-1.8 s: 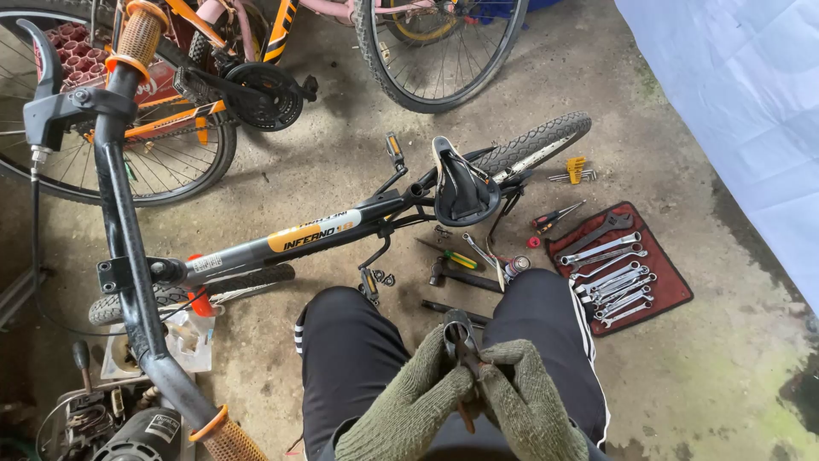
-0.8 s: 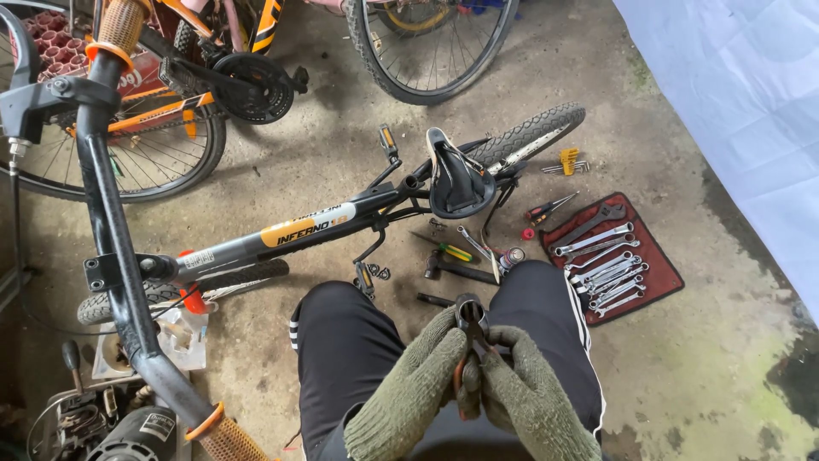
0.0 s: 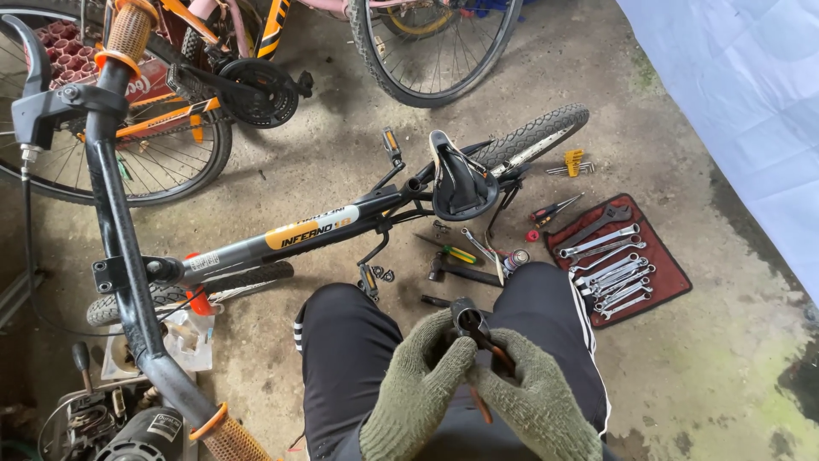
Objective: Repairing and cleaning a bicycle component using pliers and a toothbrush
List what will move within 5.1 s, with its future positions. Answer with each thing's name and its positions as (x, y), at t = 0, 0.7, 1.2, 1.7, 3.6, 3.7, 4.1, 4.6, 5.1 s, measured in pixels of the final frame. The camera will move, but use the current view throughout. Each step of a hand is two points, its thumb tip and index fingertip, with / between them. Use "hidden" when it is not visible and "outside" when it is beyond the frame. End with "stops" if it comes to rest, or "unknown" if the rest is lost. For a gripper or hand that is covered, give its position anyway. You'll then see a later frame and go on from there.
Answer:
black metal seat clamp: (466, 319) (472, 324) (462, 322) (465, 322) hidden hidden hidden (472, 354) (464, 319)
orange-handled pliers: (485, 356) (477, 370) (472, 367) (479, 363) hidden hidden hidden (476, 387) (466, 348)
left hand: (466, 347)/(470, 321) (463, 337)/(469, 299) (452, 340)/(453, 301) (456, 339)/(457, 302) unknown
right hand: (474, 374)/(471, 342) (479, 364)/(455, 348) (468, 399)/(457, 382) (481, 401)/(465, 378) unknown

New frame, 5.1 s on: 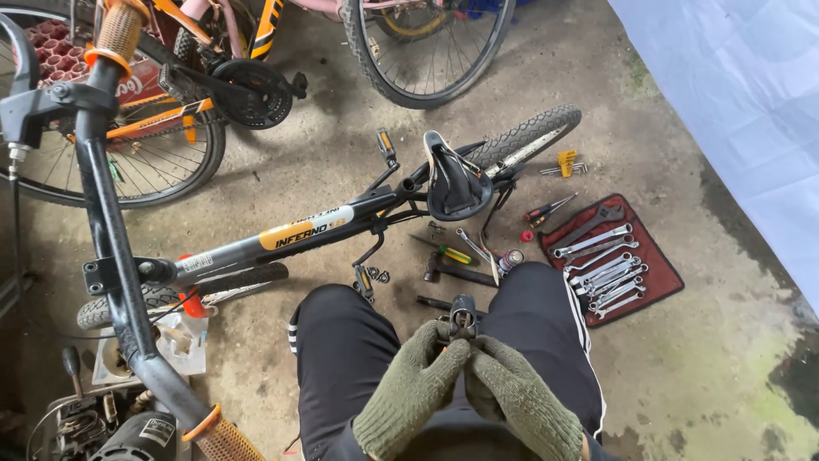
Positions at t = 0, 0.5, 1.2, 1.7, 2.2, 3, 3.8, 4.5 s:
black metal seat clamp: (462, 314) (455, 318) (491, 380) (443, 317) (427, 318) (433, 331) (452, 316) (440, 315)
orange-handled pliers: (465, 343) (459, 346) (467, 393) (471, 352) (460, 354) (472, 362) (486, 349) (470, 344)
left hand: (463, 349)/(469, 347) (466, 357)/(468, 352) (486, 432)/(484, 403) (453, 348)/(444, 306) (428, 338)/(440, 307) (435, 353)/(433, 300) (471, 363)/(444, 289) (470, 365)/(440, 290)
right hand: (473, 366)/(458, 371) (462, 363)/(449, 348) (501, 418)/(484, 409) (455, 375)/(461, 348) (444, 376)/(474, 332) (459, 400)/(477, 333) (473, 387)/(496, 327) (482, 365)/(474, 332)

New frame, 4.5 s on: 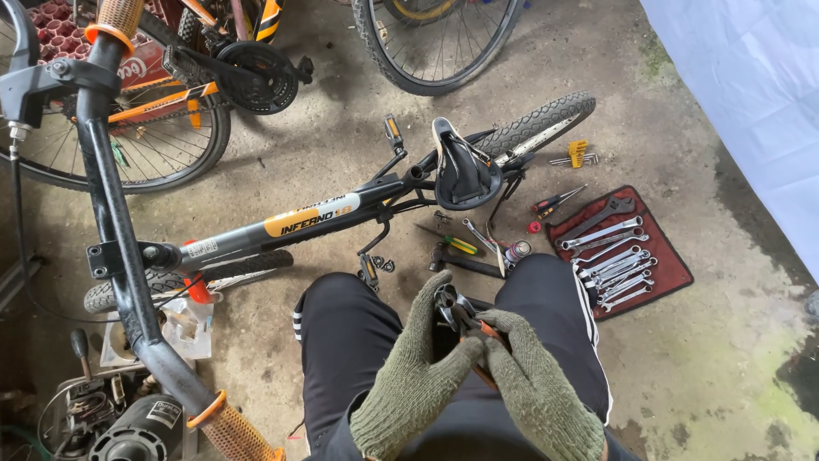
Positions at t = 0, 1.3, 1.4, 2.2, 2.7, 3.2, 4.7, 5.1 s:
black metal seat clamp: (447, 301) (449, 304) (447, 304) (442, 313) (439, 309) (439, 305) (439, 307) (443, 330)
orange-handled pliers: (476, 332) (469, 335) (467, 335) (469, 347) (466, 343) (465, 338) (461, 340) (467, 366)
left hand: (477, 352)/(448, 276) (475, 379)/(442, 277) (474, 385)/(440, 278) (456, 338)/(451, 296) (445, 326)/(467, 317) (444, 313)/(456, 296) (465, 351)/(460, 316) (459, 353)/(463, 320)
right hand: (488, 352)/(480, 320) (483, 357)/(480, 327) (482, 358)/(481, 327) (483, 362)/(478, 329) (484, 361)/(471, 329) (483, 353)/(482, 326) (478, 351)/(468, 334) (485, 391)/(474, 372)

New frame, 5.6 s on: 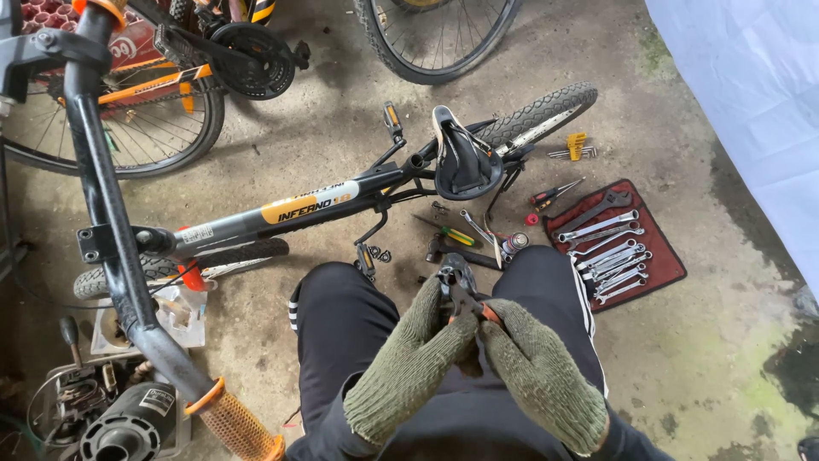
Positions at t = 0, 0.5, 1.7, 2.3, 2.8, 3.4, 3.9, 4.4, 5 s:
black metal seat clamp: (454, 273) (463, 296) (455, 290) (443, 258) (426, 225) (423, 210) (406, 195) (405, 161) (412, 158)
orange-handled pliers: (471, 309) (486, 335) (459, 326) (436, 302) (413, 254) (425, 220) (431, 206) (435, 224) (435, 228)
left hand: (468, 322)/(477, 289) (478, 334)/(488, 313) (461, 324)/(470, 292) (466, 286)/(462, 262) (435, 225)/(431, 206) (434, 211)/(433, 194) (395, 176)/(399, 173) (391, 136)/(398, 143) (401, 150)/(403, 132)
right hand: (490, 334)/(473, 321) (497, 358)/(485, 336) (484, 338)/(478, 313) (464, 295)/(461, 279) (453, 261)/(446, 256) (460, 232)/(429, 242) (452, 249)/(444, 241) (434, 280)/(446, 264) (440, 278)/(454, 273)

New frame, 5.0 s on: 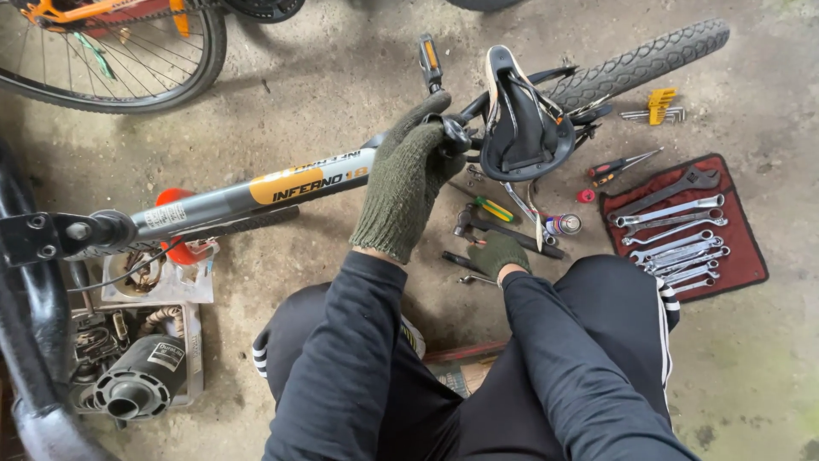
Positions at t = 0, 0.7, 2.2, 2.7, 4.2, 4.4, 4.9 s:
black metal seat clamp: (452, 133) (474, 147) (495, 134) (421, 125) (393, 122) (399, 106) (403, 83)
orange-handled pliers: (476, 241) (498, 249) (482, 245) stops
white and green toothbrush: (534, 216) (534, 216) (521, 216) (449, 230) (394, 198) (397, 181) (404, 163)
left hand: (438, 124)/(442, 94) (470, 134)/(476, 110) (492, 137)/(491, 107) (421, 112)/(407, 106) (377, 124)/(377, 79) (390, 100)/(378, 71) (394, 105)/(393, 60)
right hand: (469, 246)/(485, 240) (483, 261)/(491, 255) (506, 245)/(512, 245) (468, 259)/(467, 249) (456, 249)/(435, 223) (430, 222)/(433, 175) (459, 228)/(445, 179)

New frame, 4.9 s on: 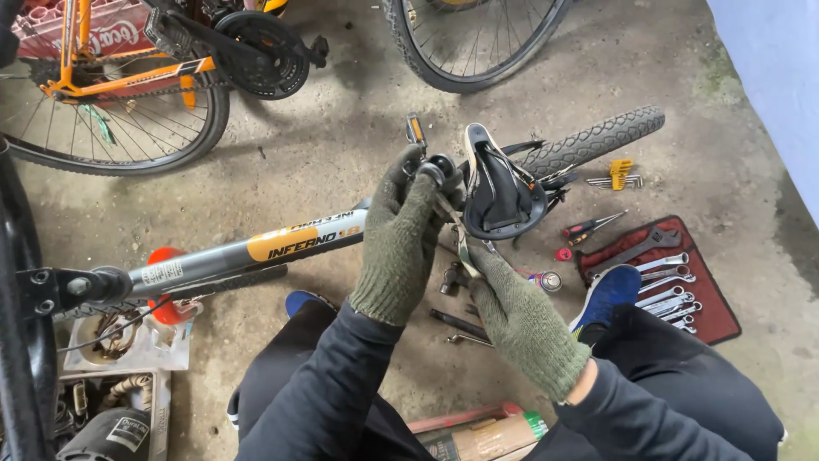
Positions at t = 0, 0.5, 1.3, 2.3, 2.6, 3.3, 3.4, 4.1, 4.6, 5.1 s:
black metal seat clamp: (436, 169) (472, 204) (472, 203) (514, 156) (510, 154) (485, 137) (492, 138) (484, 128) (490, 132) (514, 149)
white and green toothbrush: (461, 239) (463, 232) (468, 244) (509, 201) (506, 199) (489, 182) (493, 173) (486, 171) (496, 182) (507, 178)
left hand: (432, 187)/(425, 150) (457, 210)/(462, 176) (453, 216)/(457, 172) (498, 149)/(508, 119) (498, 160)/(508, 124) (473, 143)/(482, 116) (477, 144)/(485, 118) (472, 129)/(460, 90) (480, 141)/(484, 112) (499, 150)/(500, 125)
right hand: (480, 288)/(466, 245) (475, 286)/(466, 264) (477, 303)/(470, 274) (512, 251)/(510, 225) (507, 254)/(503, 228) (495, 234)/(490, 213) (496, 231)/(491, 210) (490, 208)/(489, 185) (502, 240)/(501, 216) (509, 230)/(503, 207)

